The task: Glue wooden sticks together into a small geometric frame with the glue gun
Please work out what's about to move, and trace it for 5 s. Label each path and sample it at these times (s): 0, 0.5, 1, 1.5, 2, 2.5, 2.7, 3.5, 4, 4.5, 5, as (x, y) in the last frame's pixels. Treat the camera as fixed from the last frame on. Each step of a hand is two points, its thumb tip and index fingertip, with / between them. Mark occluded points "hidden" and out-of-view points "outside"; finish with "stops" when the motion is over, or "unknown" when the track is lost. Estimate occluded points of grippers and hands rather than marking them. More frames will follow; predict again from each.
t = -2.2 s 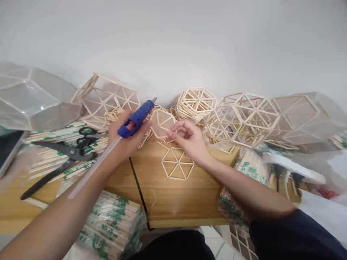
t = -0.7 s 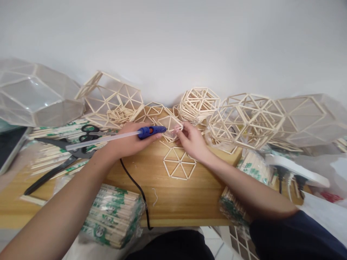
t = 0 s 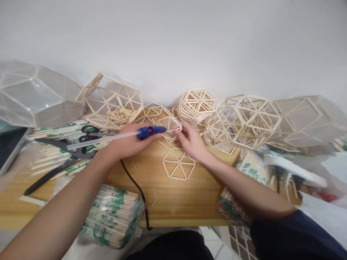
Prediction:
left hand: (162, 135)/(157, 135) (161, 134)/(155, 136) (159, 131)/(153, 133) (158, 131)/(153, 133) (159, 132)/(154, 132) (162, 137)/(156, 136) (161, 136)/(157, 134) (161, 136)/(154, 136) (160, 134)/(156, 135) (154, 135)/(152, 138) (154, 138)/(155, 137)

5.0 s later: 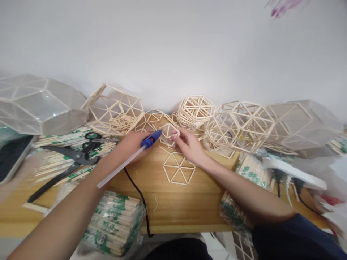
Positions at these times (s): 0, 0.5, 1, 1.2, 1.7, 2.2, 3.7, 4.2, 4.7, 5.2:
left hand: (155, 144)/(155, 142) (153, 145)/(156, 143) (154, 143)/(155, 143) (155, 136)/(151, 140) (156, 135)/(150, 139) (158, 138)/(151, 141) (156, 146)/(156, 147) (155, 148)/(157, 147) (156, 146)/(157, 146) (160, 142)/(157, 145)
right hand: (173, 136)/(171, 137) (173, 136)/(171, 135) (173, 136)/(172, 135) (171, 134)/(172, 135) (170, 136)/(171, 134) (172, 133)/(174, 131) (172, 137)/(173, 131) (173, 136)/(171, 129) stops

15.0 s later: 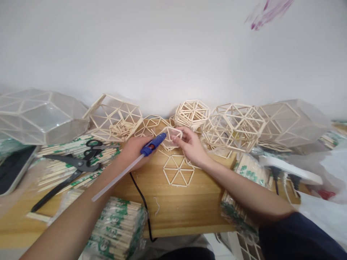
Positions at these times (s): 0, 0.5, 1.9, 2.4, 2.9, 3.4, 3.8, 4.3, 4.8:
left hand: (155, 148)/(152, 151) (157, 148)/(153, 151) (157, 153)/(158, 154) (157, 153)/(157, 155) (157, 153)/(156, 154) (157, 152)/(157, 153) (157, 152)/(157, 153) (157, 151)/(156, 153) (156, 151)/(154, 152)

